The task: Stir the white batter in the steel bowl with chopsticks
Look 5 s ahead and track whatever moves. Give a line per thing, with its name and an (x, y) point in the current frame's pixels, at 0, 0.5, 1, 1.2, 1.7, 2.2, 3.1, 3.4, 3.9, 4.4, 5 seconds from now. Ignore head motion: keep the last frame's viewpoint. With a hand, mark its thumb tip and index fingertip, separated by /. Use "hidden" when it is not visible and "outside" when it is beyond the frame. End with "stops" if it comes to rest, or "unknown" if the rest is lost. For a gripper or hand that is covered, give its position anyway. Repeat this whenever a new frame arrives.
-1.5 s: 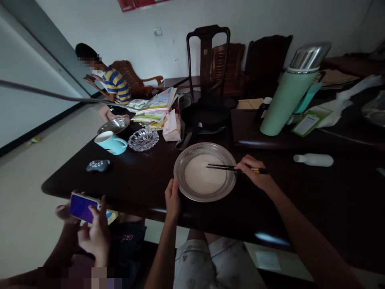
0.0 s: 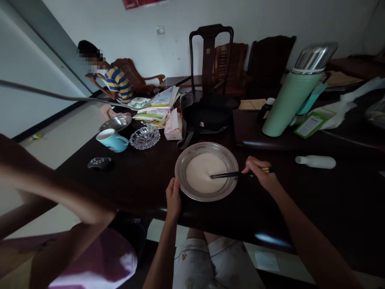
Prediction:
pair of black chopsticks with gold bands: (242, 173) (231, 171) (242, 171) (231, 171) (243, 172) (232, 172) (241, 173) (243, 170) (231, 173) (242, 168) (231, 170)
right hand: (242, 163)/(238, 173) (235, 168)/(233, 173) (241, 163)/(237, 173) (235, 168)/(234, 174) (241, 163)/(237, 172) (236, 168)/(235, 174) (240, 164)/(236, 173) (240, 163)/(237, 172) (235, 169)/(233, 174) (240, 163)/(236, 171) (234, 168)/(233, 173)

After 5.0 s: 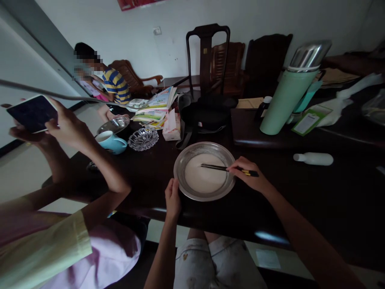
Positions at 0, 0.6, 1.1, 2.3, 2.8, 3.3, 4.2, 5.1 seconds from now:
pair of black chopsticks with gold bands: (230, 169) (231, 174) (235, 167) (239, 174) (232, 170) (243, 173) (233, 168) (234, 175)
right hand: (233, 168)/(232, 173) (233, 168)/(231, 174) (236, 165)/(233, 172) (239, 164)/(236, 175) (236, 167)/(235, 174) (241, 163)/(237, 173) (235, 167)/(234, 172) (236, 167)/(234, 175)

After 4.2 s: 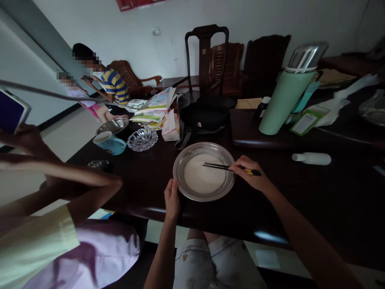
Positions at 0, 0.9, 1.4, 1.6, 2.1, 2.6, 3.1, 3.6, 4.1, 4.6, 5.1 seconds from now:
pair of black chopsticks with gold bands: (232, 169) (233, 175) (235, 167) (232, 174) (237, 167) (234, 174) (234, 167) (238, 173) (233, 168) (240, 171) (228, 174)
right hand: (234, 167)/(233, 172) (235, 167)/(233, 175) (235, 165)/(233, 172) (234, 168)/(232, 174) (236, 164)/(233, 171) (235, 167)/(233, 174) (237, 165)/(235, 172) (237, 165)/(233, 173) (234, 166)/(233, 171) (241, 161)/(236, 173) (231, 170)/(230, 176)

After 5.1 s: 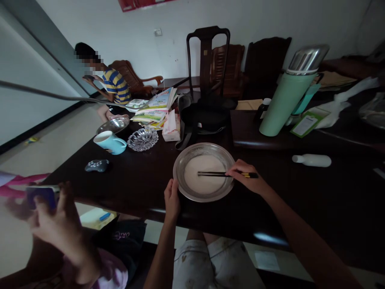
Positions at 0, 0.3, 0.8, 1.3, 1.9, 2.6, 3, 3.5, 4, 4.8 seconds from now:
pair of black chopsticks with gold bands: (228, 174) (233, 176) (231, 169) (243, 172) (232, 170) (229, 173) (234, 169) (242, 172) (230, 174) (235, 169)
right hand: (231, 171)/(230, 176) (235, 168)/(232, 176) (233, 168)/(232, 173) (244, 161)/(239, 173) (234, 169)/(233, 174) (233, 171)/(232, 176) (235, 167)/(234, 174) (243, 162)/(239, 174) (232, 171)/(232, 177) (236, 166)/(235, 173)

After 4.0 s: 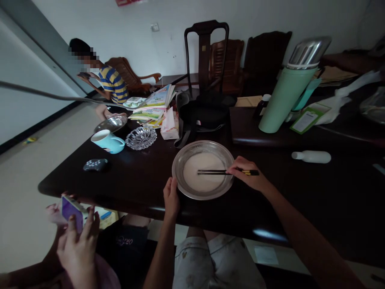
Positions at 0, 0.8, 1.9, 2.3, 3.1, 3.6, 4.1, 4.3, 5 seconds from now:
pair of black chopsticks with gold bands: (229, 172) (234, 166) (239, 168) (240, 172) (234, 175) (230, 168) (239, 173) (233, 166) (234, 166)
right hand: (231, 169)/(231, 174) (235, 164)/(234, 171) (238, 162)/(235, 172) (239, 162)/(236, 172) (235, 166)/(233, 175) (233, 166)/(232, 172) (240, 162)/(237, 174) (234, 165)/(233, 170) (235, 165)/(235, 172)

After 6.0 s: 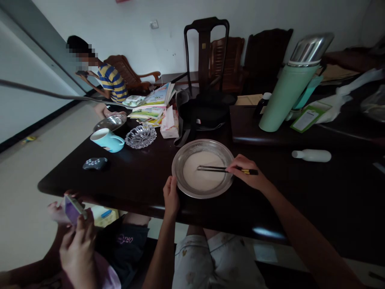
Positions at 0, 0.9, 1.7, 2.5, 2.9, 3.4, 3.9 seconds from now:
pair of black chopsticks with gold bands: (228, 169) (239, 172) (229, 172) (237, 166) (241, 167) (228, 170) (241, 167)
right hand: (231, 168)/(231, 173) (240, 162)/(237, 173) (232, 169)/(232, 174) (237, 162)/(236, 170) (240, 159)/(237, 169) (231, 169)/(231, 173) (240, 158)/(237, 169)

